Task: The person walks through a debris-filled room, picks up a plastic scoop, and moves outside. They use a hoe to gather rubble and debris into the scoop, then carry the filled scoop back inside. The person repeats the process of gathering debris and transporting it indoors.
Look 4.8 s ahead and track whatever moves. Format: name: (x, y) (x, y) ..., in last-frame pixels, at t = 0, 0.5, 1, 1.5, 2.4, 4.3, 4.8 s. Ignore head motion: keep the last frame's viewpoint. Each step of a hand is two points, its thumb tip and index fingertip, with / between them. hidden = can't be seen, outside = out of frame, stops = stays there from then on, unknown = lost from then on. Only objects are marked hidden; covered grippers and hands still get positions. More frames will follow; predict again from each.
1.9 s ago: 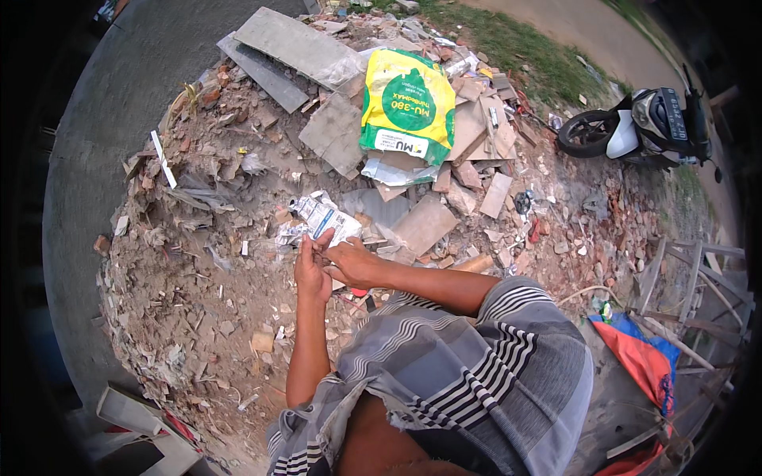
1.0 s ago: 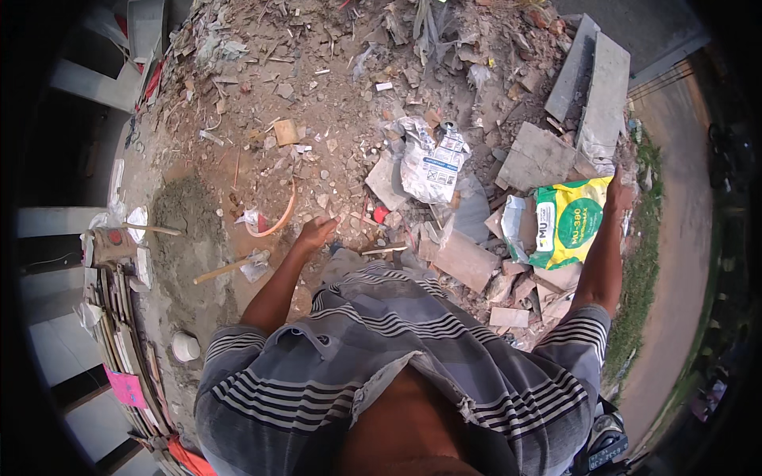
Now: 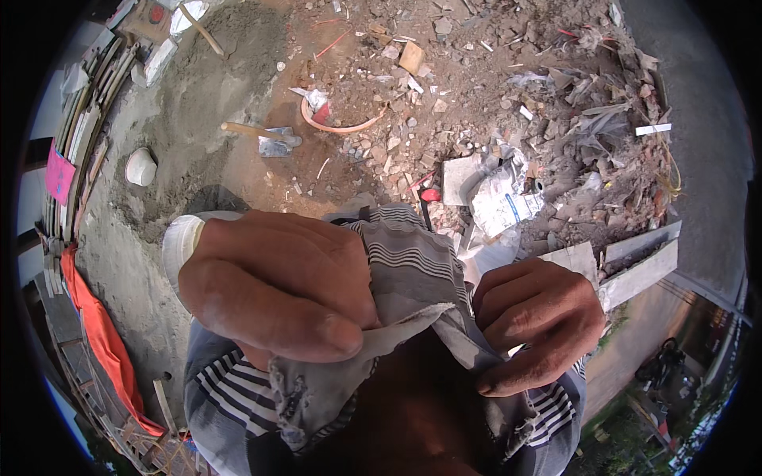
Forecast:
hoe with wooden handle: (262, 134) (262, 134) (262, 134) (262, 134) (271, 144) (280, 135) (277, 127)
tan rectangular tile piece: (412, 57) (412, 57) (412, 57) (412, 57) (411, 59) (469, 230) (618, 303)
left hand: (306, 353)/(321, 329) (253, 332)/(261, 334) (206, 255)/(218, 262) (241, 156)/(234, 158) (228, 160)/(216, 159) (271, 132)/(265, 134) (274, 129)/(270, 131)
right hand: (503, 392)/(489, 386) (317, 365)/(309, 341) (326, 329)/(325, 287) (456, 149)/(454, 159) (408, 68)/(419, 73) (471, 231)/(469, 231) (582, 253)/(573, 251)

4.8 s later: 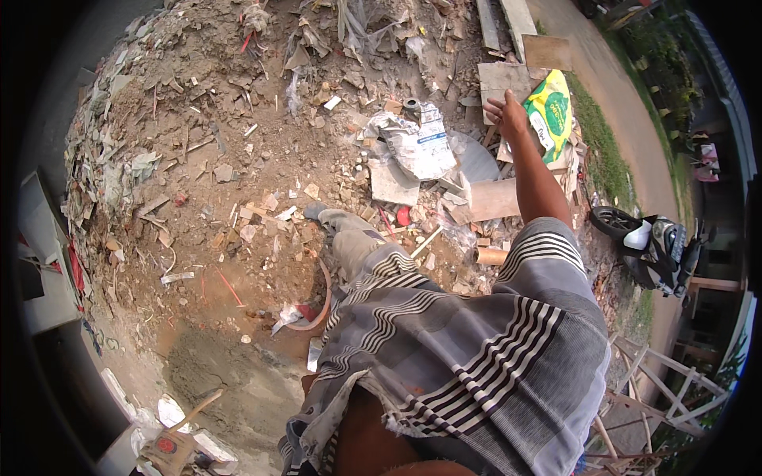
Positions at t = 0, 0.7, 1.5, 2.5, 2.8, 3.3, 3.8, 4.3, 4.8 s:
hoe with wooden handle: (314, 357) (333, 364) (275, 296) (292, 232) (316, 256) (282, 219) (270, 246) (321, 274) (264, 251)
tan rectangular tile piece: (547, 52) (522, 69) (522, 69) (522, 69) (522, 69) hidden hidden hidden hidden
long white tile strip: hidden hidden hidden (250, 232) (277, 272) (274, 331) stops
crumpled brown paper scrap: hidden hidden hidden hidden hidden (245, 270) (253, 280) (304, 307) (292, 306)
left hand: (320, 365)/(322, 368) (350, 377)/(350, 379) (275, 353)/(265, 351) (326, 289)/(313, 286) (370, 332)/(357, 328) (330, 281)/(314, 281) (317, 287)/(309, 290) (399, 321)/(388, 326) (349, 297)/(346, 295)
right hand: (505, 94)/(497, 98) (415, 216)/(419, 214) (279, 281)/(290, 294) (295, 234)/(298, 235) (327, 274)/(331, 273) (284, 229)/(287, 230) (275, 255)/(279, 254) (336, 292)/(338, 288) (272, 267)/(275, 268)

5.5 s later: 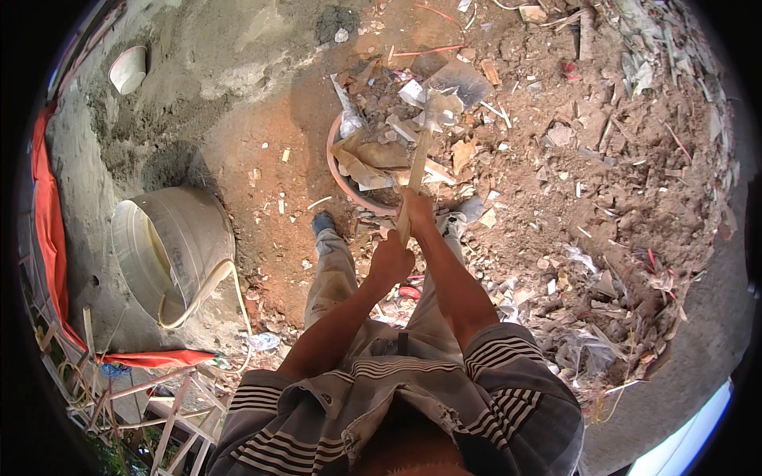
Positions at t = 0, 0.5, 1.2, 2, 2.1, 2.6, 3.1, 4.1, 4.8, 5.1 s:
hoe with wooden handle: (418, 167) (408, 178) (462, 108) (405, 230) (411, 226) (470, 161) (424, 206) (394, 80) (422, 148) (409, 165)
crumpled brown paper scrap: (373, 156) (373, 156) (373, 156) (349, 175) (366, 168) (366, 168) (366, 168) hidden hidden hidden
left hand: (405, 254)/(393, 241) (398, 280)/(385, 264) (441, 173)/(431, 172) (359, 350)/(348, 335) (362, 347)/(352, 332) (429, 221)/(418, 215) (355, 303)/(349, 289) (431, 145)/(428, 148) (402, 228)/(391, 221) (375, 252)/(364, 244)
right hand: (403, 189)/(404, 193) (391, 217)/(394, 220) (442, 119)/(442, 122) (365, 277)/(373, 277) (371, 274)/(379, 273) (446, 169)/(447, 172) (383, 236)/(391, 237) (387, 98)/(391, 99) (401, 164)/(401, 168) (386, 187)/(388, 190)

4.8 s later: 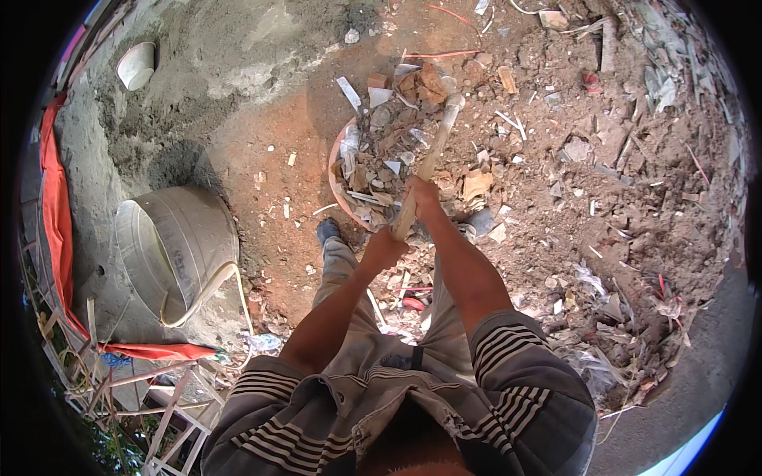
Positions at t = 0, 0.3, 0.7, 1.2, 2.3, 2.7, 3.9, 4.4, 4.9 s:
hoe with wooden handle: (431, 161) (417, 178) (379, 250) (399, 246) (401, 167) (369, 145) (219, 183) (230, 164) (230, 152)
brown flat debris slab: (423, 86) (421, 96) (366, 168) (352, 182) stops
left hand: (406, 245)/(395, 237) (377, 269)/(367, 259) (307, 358)/(300, 343) (336, 347)/(327, 332) (361, 306)/(354, 292) (348, 271)/(330, 245) (182, 217)/(187, 214) (166, 204)/(165, 195) (166, 186)/(166, 178)
right hand: (408, 176)/(408, 180) (392, 200)/(394, 203) (329, 290)/(332, 292) (355, 282)/(357, 285) (373, 214)/(374, 217) (347, 177)/(348, 181) (381, 173)/(384, 175) (390, 124)/(404, 121) (385, 103)/(401, 107)

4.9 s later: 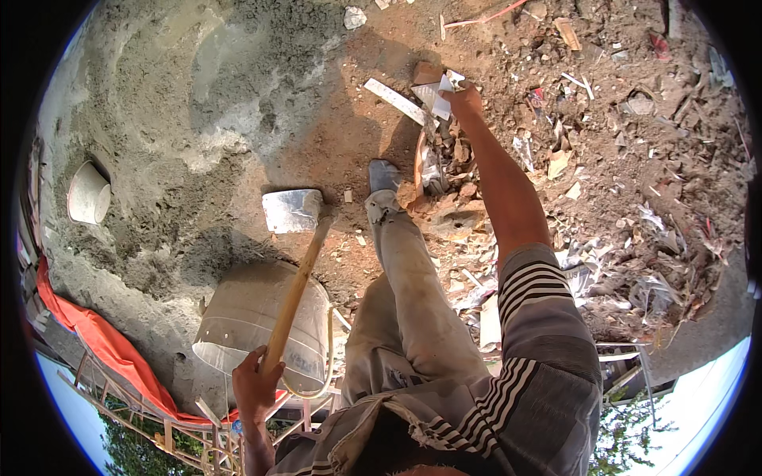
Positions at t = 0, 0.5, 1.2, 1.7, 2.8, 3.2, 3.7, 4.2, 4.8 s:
hoe with wooden handle: (305, 269) (302, 268) (296, 269) (297, 265) (281, 260) (287, 263) hidden hidden hidden
long white tile strip: (395, 101) (395, 101) (391, 97) (423, 54) (499, 287) (461, 355) (493, 349) (484, 336) (556, 412)
triangular white tile shard: (426, 94) (448, 93) hidden hidden (490, 203) stops
small white tile shard: (444, 95) (457, 109) hidden hidden (499, 205) stops
left hand: (281, 367)/(263, 349) (275, 363)/(260, 346) (264, 359)/(250, 341) (261, 359)/(246, 341) (252, 324)/(239, 311) (237, 323)/(223, 315) (341, 321)/(322, 314) (459, 331)/(443, 326) (444, 326)/(428, 323)
right hand: (438, 94)/(454, 91) (455, 108)/(463, 106) (408, 123)/(419, 105) (423, 76)/(445, 68) (481, 319)/(487, 313) (451, 375)/(446, 371) (488, 376)/(480, 371) (487, 358)/(481, 357) (562, 417)/(558, 409)

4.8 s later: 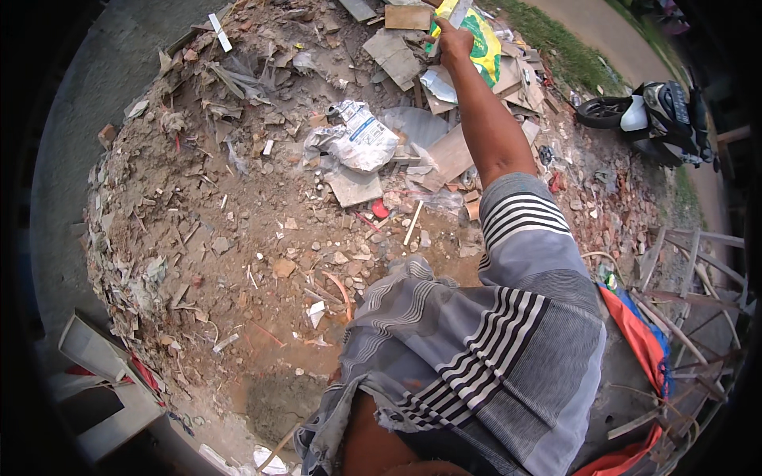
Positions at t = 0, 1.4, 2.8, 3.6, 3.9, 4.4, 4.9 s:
long white tile strip: (460, 12) (318, 255) (314, 295) stops
left hand: (344, 361)/(347, 367) (413, 399)/(416, 399) (391, 387)/(395, 384) (367, 368)/(367, 373) (376, 367)/(372, 375) (374, 373)/(369, 379) (345, 327)/(345, 334)
right hand: (434, 24)/(441, 31) (321, 296)/(333, 286) (355, 282)/(356, 276) (338, 349)/(337, 344) (343, 353)/(341, 355) (329, 318)/(326, 320) (342, 310)/(335, 312)

